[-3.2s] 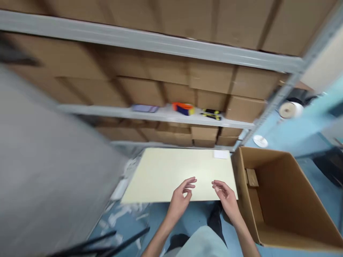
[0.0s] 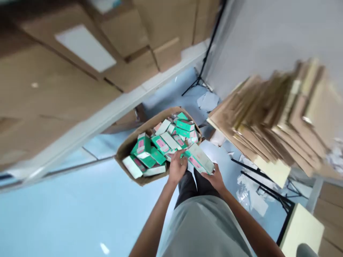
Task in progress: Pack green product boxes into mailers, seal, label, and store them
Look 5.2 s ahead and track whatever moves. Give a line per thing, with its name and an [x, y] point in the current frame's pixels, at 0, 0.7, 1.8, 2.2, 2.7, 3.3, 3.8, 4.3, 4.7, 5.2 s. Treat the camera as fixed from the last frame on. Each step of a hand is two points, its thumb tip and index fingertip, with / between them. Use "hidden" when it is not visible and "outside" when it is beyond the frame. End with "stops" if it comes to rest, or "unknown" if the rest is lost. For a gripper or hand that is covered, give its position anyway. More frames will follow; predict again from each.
green product box with pink picture: [199, 158] outside outside outside outside outside outside outside outside outside
left hand: [187, 158]/[187, 151] outside outside outside outside outside outside outside outside outside
right hand: [202, 174]/[209, 165] outside outside outside outside outside outside outside outside outside

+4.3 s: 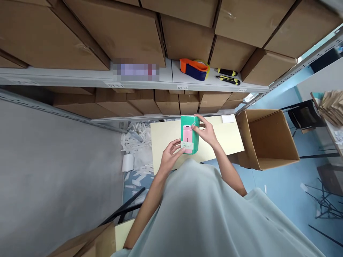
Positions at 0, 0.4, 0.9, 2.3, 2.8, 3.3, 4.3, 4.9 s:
green product box with pink picture: [189, 134] [181, 134] [184, 131] [181, 124] [183, 127] [183, 124] [187, 126] [184, 126]
left hand: [187, 149]/[181, 140] [184, 152]/[177, 145] [180, 148]/[180, 142] [187, 140]/[175, 133] [180, 144]/[180, 136] [186, 142]/[175, 133] [182, 143]/[179, 137] [187, 143]/[177, 137]
right hand: [189, 126]/[192, 114] [186, 125]/[192, 112] [187, 127]/[191, 114] [181, 130]/[191, 113] [188, 130]/[190, 115] [180, 129]/[190, 112] [188, 129]/[195, 115] [183, 130]/[193, 114]

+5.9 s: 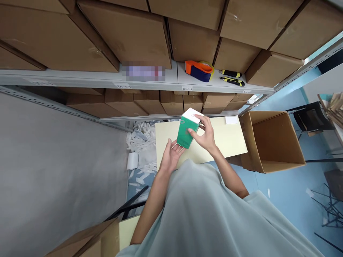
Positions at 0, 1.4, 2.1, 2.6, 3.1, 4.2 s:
green product box with pink picture: [188, 128] [185, 134] [171, 138] [165, 135] stops
left hand: [172, 138]/[178, 140] [181, 127]/[182, 123] [161, 145]/[164, 149] [168, 146]/[168, 148] [141, 192]/[145, 190] outside
right hand: [188, 130]/[192, 116] [188, 140]/[182, 148] [168, 126]/[176, 127] [168, 129]/[169, 124] [149, 175]/[147, 169] outside

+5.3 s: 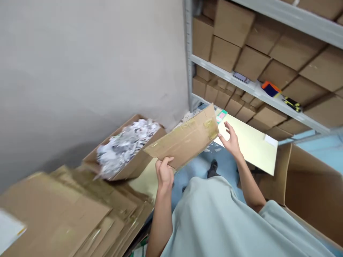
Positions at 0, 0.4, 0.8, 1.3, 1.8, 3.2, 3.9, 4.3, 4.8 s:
brown folding cardboard mailer without label: [185, 139] [233, 122] [244, 123] [246, 118] [252, 119] [249, 124] [250, 123] [248, 126] [248, 125]
left hand: [170, 156]/[168, 158] [215, 127]/[212, 127] [230, 124]/[229, 121] [235, 118]/[233, 119] [238, 122]/[237, 122] [236, 126]/[235, 124] [237, 125]/[237, 124] [235, 126]/[236, 127] [235, 126]/[236, 127]
right hand: [217, 134]/[223, 122] [248, 131]/[247, 130] [249, 138]/[248, 135] [250, 134]/[249, 137] [254, 131]/[252, 129] [252, 134]/[252, 134] [253, 134]/[252, 134] [251, 136]/[250, 136] [250, 136]/[249, 136]

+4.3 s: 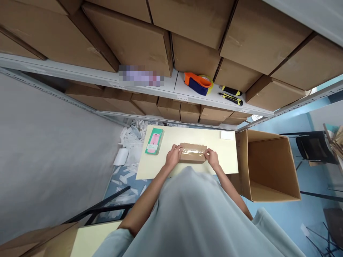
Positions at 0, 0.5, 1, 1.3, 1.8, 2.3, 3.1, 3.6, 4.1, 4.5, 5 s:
brown folding cardboard mailer without label: [193, 153] [193, 151] [183, 153] stops
orange and blue tape dispenser: [198, 84] [198, 84] [198, 84] [192, 82] [199, 83] [206, 132] [190, 148] [198, 153] [194, 159] [193, 173] [200, 154]
left hand: [181, 150]/[183, 149] [181, 151]/[183, 151] [183, 130]/[185, 130] [190, 99]/[194, 99] [191, 113]/[192, 109] [191, 149]/[194, 147] [157, 167]/[162, 152] [159, 182]/[172, 176] [163, 170]/[172, 167] [172, 174]/[175, 177] [173, 152]/[170, 155]
right hand: [205, 153]/[204, 154] [205, 152]/[204, 152] [202, 124]/[204, 121] [197, 86]/[199, 80] [197, 91]/[201, 88] [197, 145]/[197, 137] [193, 158]/[191, 156] [201, 158]/[196, 157] [195, 167]/[194, 163] [194, 186]/[200, 179] [199, 160]/[206, 158]

